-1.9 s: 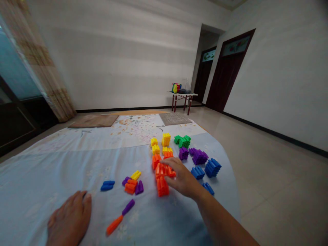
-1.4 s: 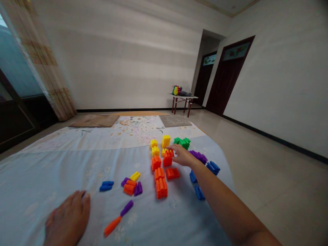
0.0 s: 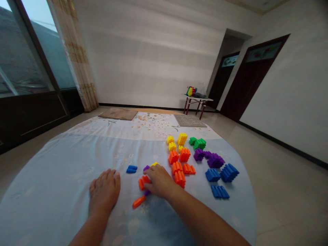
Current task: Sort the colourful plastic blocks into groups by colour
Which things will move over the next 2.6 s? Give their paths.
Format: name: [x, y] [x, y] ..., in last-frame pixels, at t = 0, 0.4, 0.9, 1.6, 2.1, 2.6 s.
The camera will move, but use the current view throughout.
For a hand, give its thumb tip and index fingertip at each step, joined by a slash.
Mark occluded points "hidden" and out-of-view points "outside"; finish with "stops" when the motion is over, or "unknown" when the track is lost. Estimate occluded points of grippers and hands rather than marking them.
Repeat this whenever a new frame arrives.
small orange ridged block: [144, 182] [145, 179] [184, 162] [180, 164] [177, 164] [177, 164]
right hand: [145, 186]/[143, 177] [149, 182]/[141, 173] [188, 168]/[181, 157] [178, 166]/[174, 157] [142, 203]/[138, 195] [145, 170]/[144, 167]

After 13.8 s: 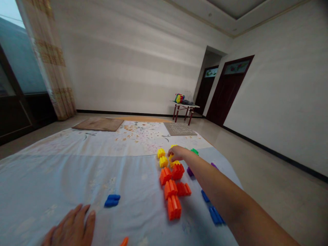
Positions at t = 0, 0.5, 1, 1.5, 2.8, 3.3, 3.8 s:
blue two-peg block: [112, 200] [112, 200] [112, 200] [112, 200] [202, 217] [226, 213] [233, 221]
right hand: [173, 163]/[168, 157] [181, 164]/[174, 159] [182, 159]/[174, 158] [119, 201]/[116, 194] [203, 229]/[193, 205] [224, 221]/[211, 204] [195, 239]/[185, 223]

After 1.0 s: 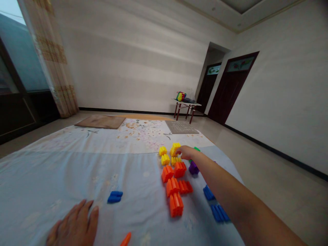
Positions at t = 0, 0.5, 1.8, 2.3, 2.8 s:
blue two-peg block: [115, 197] [115, 197] [205, 214] [229, 211] [237, 219]
right hand: [184, 157]/[176, 156] [122, 196]/[120, 189] [206, 226]/[196, 202] [227, 218]/[214, 202] [198, 235]/[188, 220]

